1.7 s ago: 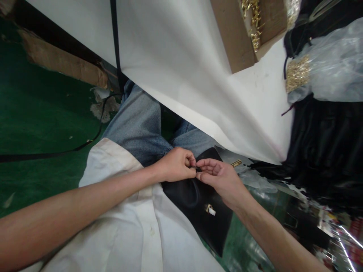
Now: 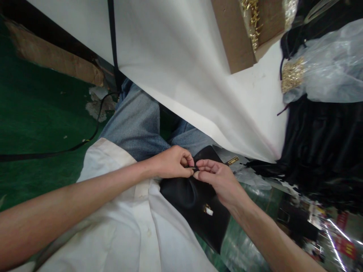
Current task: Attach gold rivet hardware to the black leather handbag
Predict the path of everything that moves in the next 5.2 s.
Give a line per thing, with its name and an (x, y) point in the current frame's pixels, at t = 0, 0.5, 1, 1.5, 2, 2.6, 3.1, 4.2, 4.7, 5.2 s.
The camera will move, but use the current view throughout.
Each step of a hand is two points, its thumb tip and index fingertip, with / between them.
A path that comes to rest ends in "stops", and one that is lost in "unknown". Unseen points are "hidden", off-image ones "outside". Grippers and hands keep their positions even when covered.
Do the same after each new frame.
black leather handbag: (199, 204) (199, 204) (199, 206) (199, 206) (198, 203) (197, 205) (200, 207) (207, 178) (189, 194) (172, 210)
left hand: (193, 175)/(193, 170) (192, 174)/(192, 171) (191, 173)/(191, 170) (192, 173)/(192, 169) (194, 173)/(193, 170) (193, 175)/(192, 170) (197, 174)/(195, 171) (196, 131)/(194, 139) (191, 117)/(191, 146) (197, 140)/(184, 152)
right hand: (194, 177)/(196, 167) (194, 177)/(196, 167) (195, 177)/(197, 166) (193, 177)/(197, 166) (197, 177)/(199, 167) (196, 177)/(198, 165) (203, 180)/(204, 171) (225, 143)/(232, 140) (223, 156)/(214, 156) (211, 177)/(208, 181)

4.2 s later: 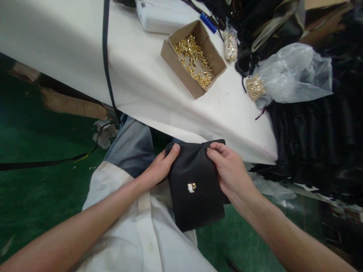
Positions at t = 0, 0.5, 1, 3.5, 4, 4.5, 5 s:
black leather handbag: (196, 185) (181, 202) (167, 220) hidden hidden hidden (148, 186)
small gold rivet: hidden hidden hidden hidden hidden outside (197, 197)
left hand: (180, 144)/(184, 151) (175, 134)/(180, 158) (183, 152)/(175, 164) unknown
right hand: (203, 151)/(211, 148) (204, 162)/(197, 163) (197, 183)/(195, 187) outside outside outside/(175, 6) (204, 198)/(201, 202)

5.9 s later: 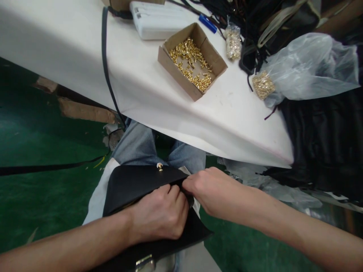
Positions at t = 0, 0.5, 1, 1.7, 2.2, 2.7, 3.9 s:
black leather handbag: (153, 208) (154, 211) (156, 213) stops
left hand: (184, 208)/(180, 207) (183, 202)/(181, 204) (186, 201)/(182, 202) (186, 200)/(182, 203) (186, 202)/(182, 204) (186, 200)/(182, 203) (188, 200)/(182, 203)
right hand: (199, 193)/(194, 196) (194, 190)/(196, 196) (195, 184)/(197, 194) (196, 186)/(197, 197) (196, 188)/(198, 199) (197, 188)/(198, 197) (199, 190)/(204, 202)

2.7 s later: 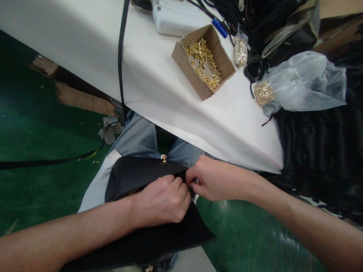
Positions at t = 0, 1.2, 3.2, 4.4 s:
black leather handbag: (156, 210) (156, 209) (162, 210) (166, 182)
left hand: (186, 196)/(182, 199) (188, 196)/(182, 198) (138, 196)/(146, 195) (104, 159)/(105, 119)
right hand: (198, 184)/(198, 193) (200, 187)/(204, 198) (203, 183)/(196, 188) (209, 171)/(189, 158)

